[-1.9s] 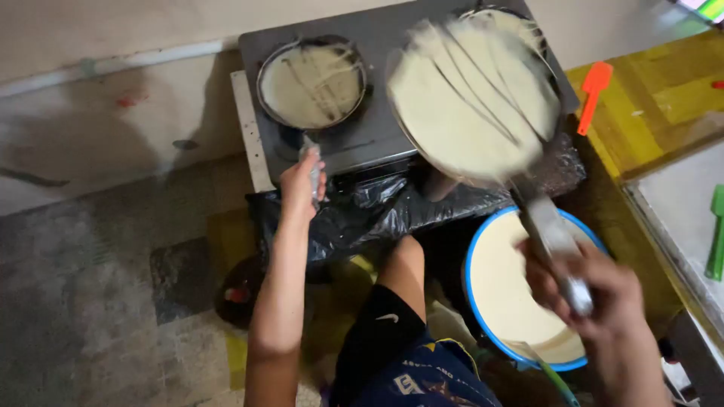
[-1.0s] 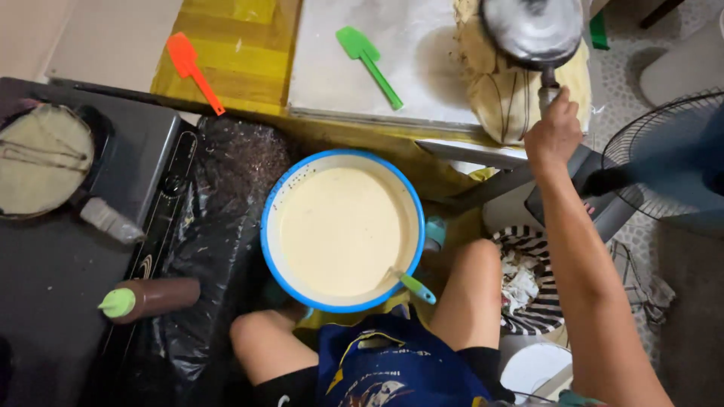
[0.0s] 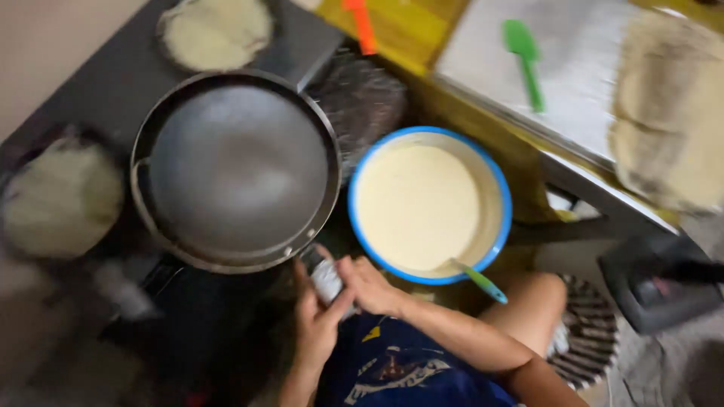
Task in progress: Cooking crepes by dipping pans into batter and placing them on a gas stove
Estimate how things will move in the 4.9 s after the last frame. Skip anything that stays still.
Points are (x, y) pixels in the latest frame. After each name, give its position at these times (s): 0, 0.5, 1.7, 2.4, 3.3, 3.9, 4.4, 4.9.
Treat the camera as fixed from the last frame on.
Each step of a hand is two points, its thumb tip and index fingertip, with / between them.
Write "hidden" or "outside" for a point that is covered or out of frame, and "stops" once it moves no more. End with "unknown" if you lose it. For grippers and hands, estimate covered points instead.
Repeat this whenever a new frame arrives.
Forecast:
small frying pan with wrapped handle: (236, 170) (164, 262) (314, 205) (366, 210) (372, 203) (380, 220) (393, 205) (393, 189)
chocolate squeeze bottle with green cap: (272, 179) (283, 171) (416, 186) (275, 169) stops
ladle with green handle: (473, 277) (473, 277) (473, 277) (473, 277) (473, 277) (467, 249) (510, 245) (466, 213)
left hand: (350, 292)/(338, 269) (246, 351)/(247, 357) (329, 307)/(326, 324) (354, 315)/(340, 323) (363, 303)/(354, 321) (356, 296)/(340, 313) (356, 269)/(331, 274) (368, 243)/(364, 261)
right hand: (343, 257)/(345, 276) (270, 186)/(287, 149) (402, 196)/(429, 156) (381, 182)/(385, 173) (618, 330)/(623, 322) (488, 263)/(488, 266) (560, 271)/(566, 257) (524, 265)/(521, 236)

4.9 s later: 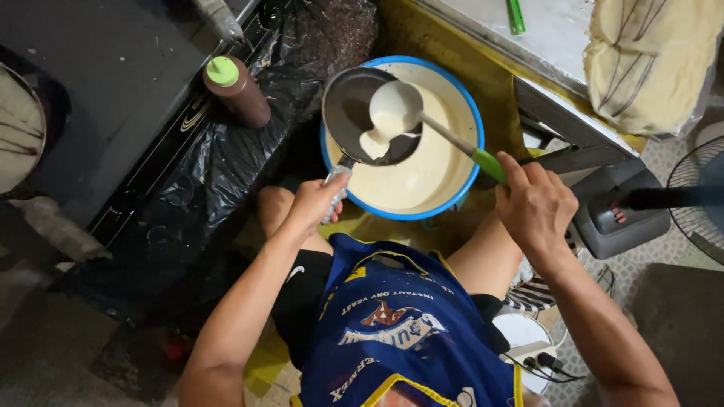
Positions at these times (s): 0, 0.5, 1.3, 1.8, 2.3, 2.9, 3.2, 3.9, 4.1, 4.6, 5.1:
small frying pan with wrapped handle: (371, 116) (362, 119) (425, 166) (454, 150) (458, 157) (451, 156) (394, 136) (414, 149) (402, 135) (381, 58) outside
ladle with green handle: (448, 136) (440, 123) (457, 167) (491, 155) (498, 130) (504, 129) (479, 174) (448, 204) (447, 204) (453, 207) (459, 210)
left hand: (347, 176)/(343, 196) (358, 208)/(364, 221) (392, 209)/(377, 220) (405, 232)/(397, 238) (403, 233)/(400, 246) (394, 232)/(391, 238) (343, 217)/(328, 207) (342, 204)/(336, 187) (348, 202)/(338, 195) (359, 150)/(359, 170) outside
right hand: (504, 187)/(502, 155) (502, 179)/(495, 146) (503, 215)/(508, 192) (554, 222)/(550, 188) (556, 199)/(549, 164) (554, 203)/(556, 165) (508, 212)/(515, 196) (465, 220)/(459, 212) (446, 222)/(455, 206) outside/(197, 6) (485, 14)/(455, 19)

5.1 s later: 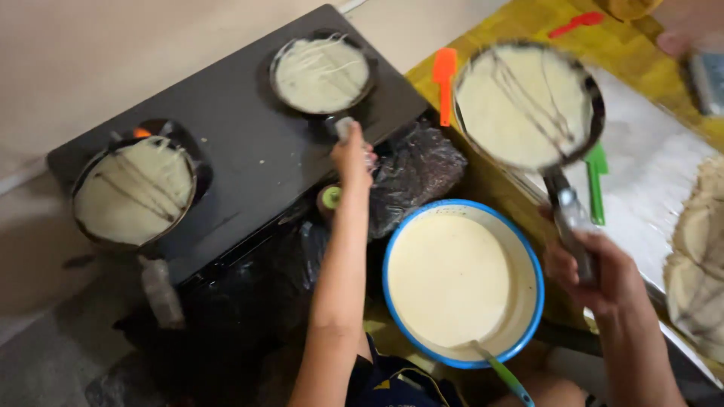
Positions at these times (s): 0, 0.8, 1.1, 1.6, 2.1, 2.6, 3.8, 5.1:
small frying pan with wrapped handle: (527, 106) outside outside (423, 192) (181, 254) (458, 326) hidden (522, 237)
chocolate squeeze bottle with green cap: (330, 201) (330, 201) (330, 201) (331, 201) (332, 201) (541, 367) (338, 209) (338, 209)
left hand: (355, 123)/(364, 137) (387, 206)/(433, 225) (412, 275)/(434, 289) (445, 334)/(439, 311) (238, 366)/(239, 368) (411, 388)/(394, 395) unknown
right hand: (579, 234)/(547, 222) outside outside (447, 310)/(414, 303) (316, 216)/(341, 189) (495, 362)/(515, 338) (355, 239)/(380, 196) (617, 277)/(615, 266)

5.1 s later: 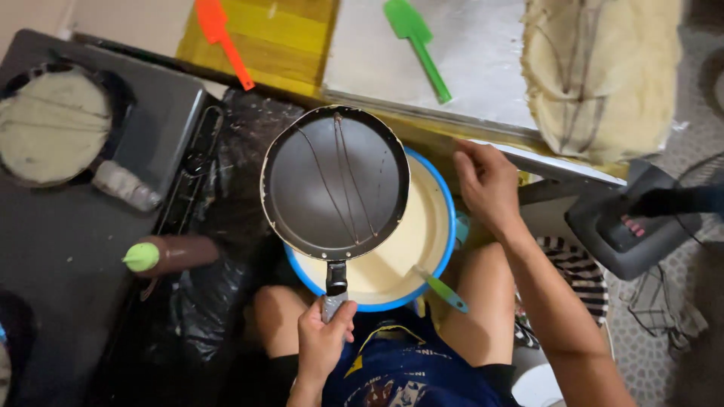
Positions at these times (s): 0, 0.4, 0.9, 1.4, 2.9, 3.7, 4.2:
small frying pan with wrapped handle: (335, 183) (339, 204) (444, 226) (486, 237) (337, 235) (313, 209) (373, 260)
ladle with green handle: (436, 285) (436, 285) (436, 285) (436, 285) (409, 262) (381, 267) (413, 253)
left hand: (352, 304)/(346, 314) (350, 328)/(342, 341) (422, 347)/(407, 356) (444, 350)/(428, 354) (316, 298)/(319, 312) (341, 296)/(348, 307) (359, 310)/(354, 325)
right hand: (459, 156)/(455, 144) (488, 161)/(491, 172) (528, 282)/(528, 281) (580, 325)/(621, 307) (486, 292)/(471, 264) (467, 300)/(444, 283) (476, 296)/(471, 271)

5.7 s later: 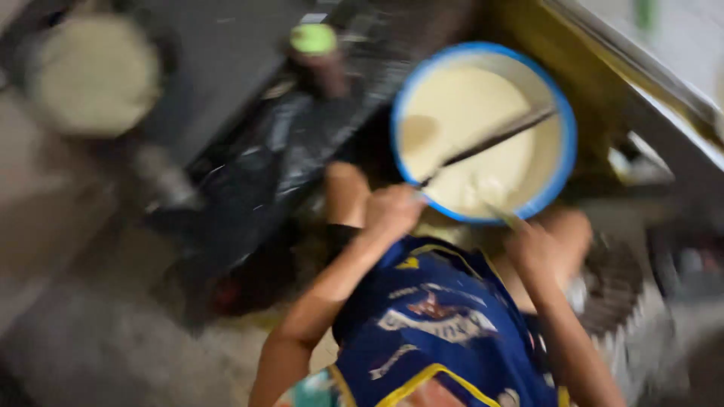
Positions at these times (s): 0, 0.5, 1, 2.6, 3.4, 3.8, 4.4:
small frying pan with wrapped handle: (94, 75) (94, 75) (2, 44) outside (155, 164) (360, 136) (490, 165)
small frying pan with wrapped handle: (496, 138) (478, 112) (228, 23) hidden (112, 74) stops
chocolate squeeze bottle with green cap: (320, 59) (320, 59) (320, 59) (320, 59) (317, 68) (458, 131) (592, 219)
ladle with green handle: (503, 217) hidden hidden (513, 229) stops
left hand: (423, 204)/(410, 199) (385, 177)/(381, 188) (226, 164)/(233, 176) (316, 177)/(316, 171) (265, 258)/(261, 263) (359, 234)/(350, 253) (443, 241)/(425, 258)
right hand: (517, 242)/(518, 245) (184, 182)/(200, 183) (102, 158)/(115, 164) outside (306, 110)/(344, 41) (425, 138)/(446, 98) (538, 218)/(573, 195)

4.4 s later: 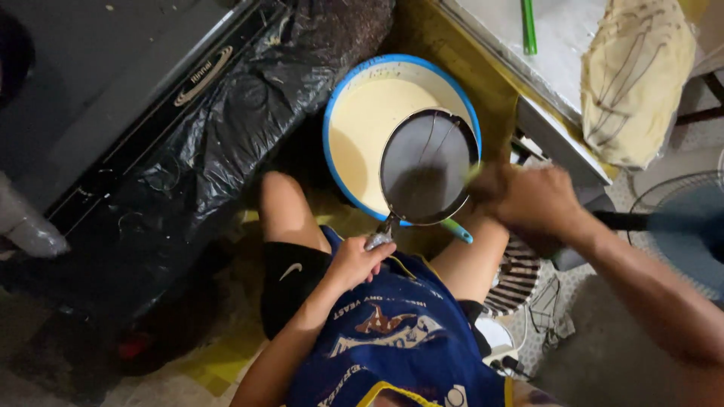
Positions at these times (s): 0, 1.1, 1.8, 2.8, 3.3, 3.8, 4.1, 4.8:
small frying pan with wrapped handle: (429, 166) (334, 135) (388, 130) (371, 109) (424, 143) (441, 154) (453, 150) (409, 131)
chocolate squeeze bottle with green cap: (523, 209) (244, 82) stops
ladle with green handle: (454, 227) (428, 212) (478, 178) (441, 122) (449, 144) (478, 154) (490, 155) (468, 189)
left hand: (395, 244)/(379, 262) (322, 242)/(303, 257) (338, 192)/(311, 196) (354, 197)/(358, 215) (387, 182)/(378, 204) (386, 221)/(372, 233) (394, 227)/(384, 237) (350, 204)/(324, 203)
right hand: (480, 212)/(504, 189) (430, 216)/(436, 215) (540, 210)/(527, 190) (501, 179)/(497, 149) (497, 203)/(500, 173) (512, 216)/(522, 193) (526, 219)/(539, 195) (503, 227)/(503, 208)

